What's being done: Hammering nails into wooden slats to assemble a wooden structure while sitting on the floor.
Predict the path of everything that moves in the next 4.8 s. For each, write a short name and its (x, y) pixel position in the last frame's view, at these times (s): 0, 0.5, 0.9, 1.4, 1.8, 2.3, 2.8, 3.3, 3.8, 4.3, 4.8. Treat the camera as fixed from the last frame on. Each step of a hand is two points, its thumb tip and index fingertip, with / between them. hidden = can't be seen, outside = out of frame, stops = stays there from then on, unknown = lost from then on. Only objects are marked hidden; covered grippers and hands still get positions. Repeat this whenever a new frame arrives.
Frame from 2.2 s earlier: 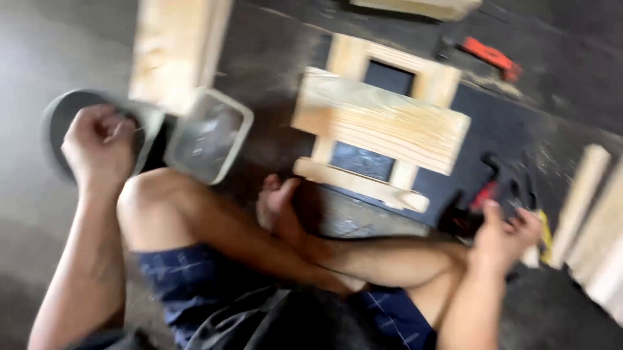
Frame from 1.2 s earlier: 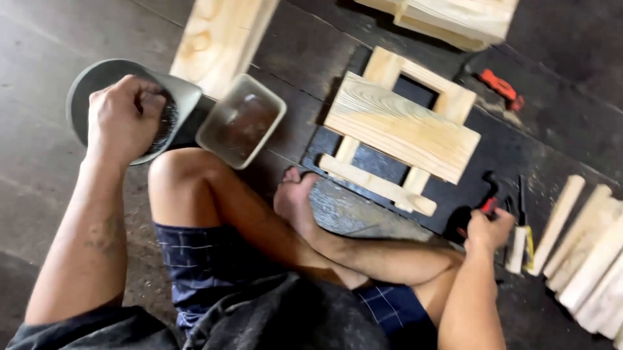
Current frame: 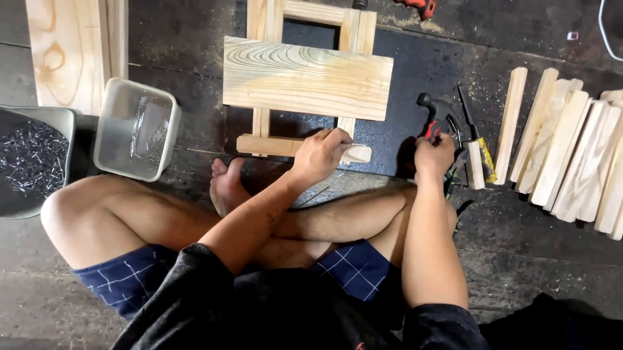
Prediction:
claw hammer with red and black handle: (431, 127) (430, 147) (381, 177) (363, 180) (375, 181) (364, 170) (363, 173) (382, 188) (376, 188) (366, 177) (358, 175)
left hand: (349, 144)/(347, 142) (350, 148)/(346, 143) (347, 150)/(343, 142) (351, 154)/(344, 140) (332, 144)/(338, 132) (334, 147)/(338, 133) (335, 145)/(340, 138) (334, 142)/(341, 138) (334, 144)/(338, 143) (333, 140)/(338, 143) (332, 147)/(337, 146)
right hand: (421, 142)/(429, 138) (413, 154)/(430, 144) (372, 191)/(385, 166) (358, 190)/(362, 175) (369, 196)/(378, 182) (366, 190)/(367, 170) (364, 187)/(367, 170) (372, 194)/(379, 195) (364, 200)/(369, 198) (362, 194)/(366, 184) (356, 187)/(362, 170)

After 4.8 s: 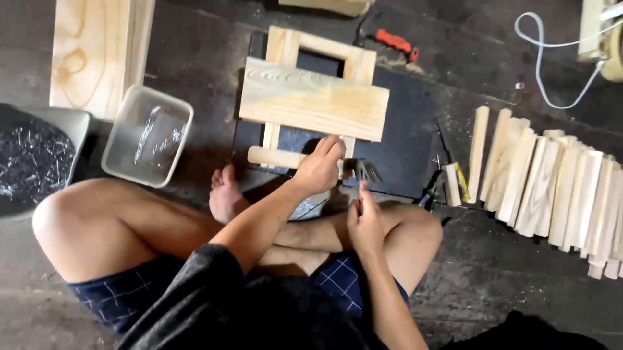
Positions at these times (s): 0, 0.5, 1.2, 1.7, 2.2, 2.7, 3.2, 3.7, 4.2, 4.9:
claw hammer with red and black handle: (362, 183) (360, 180) (364, 183) (363, 184) (361, 183) (359, 185) (361, 186) (361, 186) (318, 171) (300, 172)
small metal nail: hidden hidden hidden hidden hidden (237, 138) (253, 144) (266, 144) (268, 149) hidden
left hand: (334, 160)/(339, 159) (333, 159)/(337, 153) (57, 177)/(54, 172) (36, 173)/(44, 156) (9, 158)/(24, 146) (238, 145)/(244, 135) (259, 142)/(265, 134) (265, 145)/(267, 139) (271, 148)/(264, 136) (265, 148)/(261, 139)
right hand: (355, 197)/(361, 182) (354, 206)/(359, 181) (355, 200)/(362, 186) (355, 202)/(362, 188) (353, 202)/(360, 188) (351, 199)/(359, 185) (352, 200)/(359, 188) (353, 203)/(359, 191) (311, 193)/(316, 179) (295, 190)/(299, 184)

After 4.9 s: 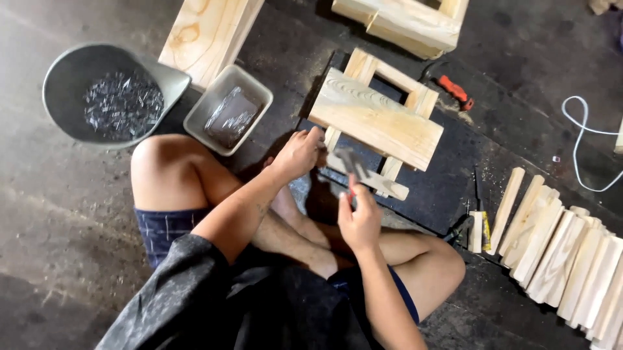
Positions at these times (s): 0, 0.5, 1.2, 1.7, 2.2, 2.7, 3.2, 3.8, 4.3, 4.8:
claw hammer with red and black handle: (351, 177) (360, 194) (357, 189) (352, 180) (338, 163) (343, 164) (366, 169) (347, 174) (346, 174) (344, 157)
left hand: (318, 150)/(318, 141) (309, 166)/(314, 144) (314, 164)/(319, 137) (313, 151)/(313, 138) (309, 153)/(313, 139) (316, 150)/(313, 139) (310, 150)/(308, 140) (314, 156)/(313, 142) (310, 153)/(309, 140) (317, 155)/(314, 137)
right hand: (342, 192)/(348, 187) (350, 208)/(359, 200) (346, 203)/(354, 191) (342, 196)/(350, 182) (333, 182)/(335, 169) (337, 181)/(339, 172) (352, 186)/(364, 177) (340, 189)/(344, 188) (338, 187)/(343, 186) (347, 168)/(339, 154)

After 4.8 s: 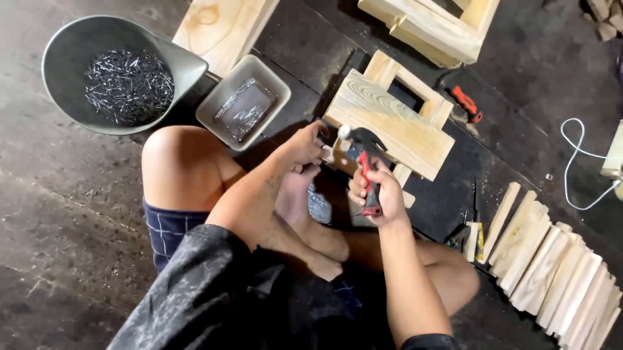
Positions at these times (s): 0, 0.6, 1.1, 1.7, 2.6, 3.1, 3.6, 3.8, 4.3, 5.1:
claw hammer with red and black handle: (365, 163) (357, 149) (354, 148) (371, 163) (357, 155) (358, 152) (347, 149) (347, 150) (371, 165) (388, 262)
left hand: (331, 155)/(328, 135) (329, 152)/(324, 139) (327, 151)/(323, 140) (328, 160)/(326, 138) (314, 146)/(312, 138) (325, 147)/(326, 142) (323, 144)/(326, 140) (324, 145)/(328, 141) (322, 146)/(325, 140) (133, 82)/(131, 78)
right hand: (367, 174)/(360, 160) (345, 153)/(348, 149) (343, 156)/(345, 153) (355, 169)/(362, 168) (338, 170)/(353, 163) (352, 181)/(357, 154) (357, 175)/(351, 157) (360, 172)/(353, 152) (365, 166)/(376, 175) (371, 269)/(375, 239)

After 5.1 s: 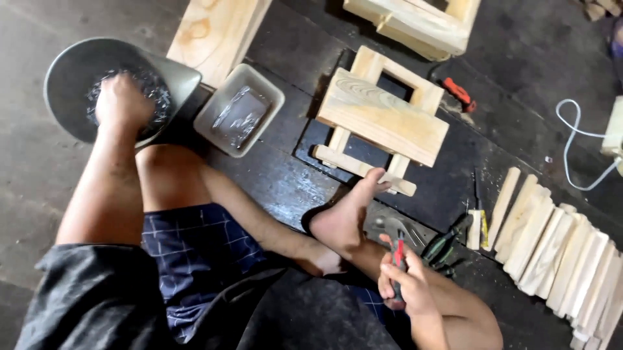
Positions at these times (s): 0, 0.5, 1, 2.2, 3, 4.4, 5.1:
claw hammer with red and black handle: (398, 258) (397, 253) (400, 250) (375, 235) (373, 233) (355, 177) (351, 177)
small metal nail: hidden hidden hidden hidden (273, 124) (332, 152) hidden
left hand: (140, 103)/(137, 99) (152, 114)/(143, 104) (127, 102)/(132, 96) (136, 115)/(140, 108) (261, 131)/(279, 127) (329, 156)/(332, 152) (322, 147)/(329, 140)
right hand: (383, 266)/(383, 236) (381, 255)/(384, 235) (383, 253)/(388, 233) (362, 249)/(364, 233) (358, 245)/(361, 227) (345, 192)/(352, 167) (342, 188)/(350, 167)

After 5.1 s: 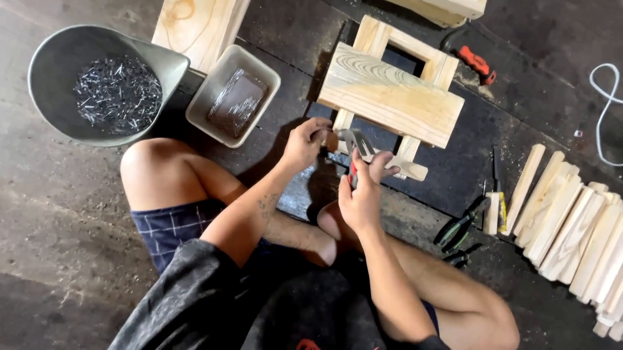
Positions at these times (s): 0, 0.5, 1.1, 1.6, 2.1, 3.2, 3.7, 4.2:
claw hammer with red and black handle: (354, 163) (368, 170) (351, 157) (351, 167) (362, 191) (373, 200) stops
left hand: (324, 131)/(331, 123) (322, 131)/(332, 127) (323, 132)/(329, 125) (328, 136)/(326, 120) (139, 106)/(148, 108) (319, 136)/(336, 129) (336, 138)/(333, 129) (337, 141)/(331, 137)
right hand: (345, 175)/(353, 153) (353, 180)/(362, 175) (342, 173)/(351, 154) (345, 186)/(350, 164) (349, 210)/(363, 188) (359, 216)/(380, 192) (358, 217)/(375, 198) (357, 217)/(374, 197)

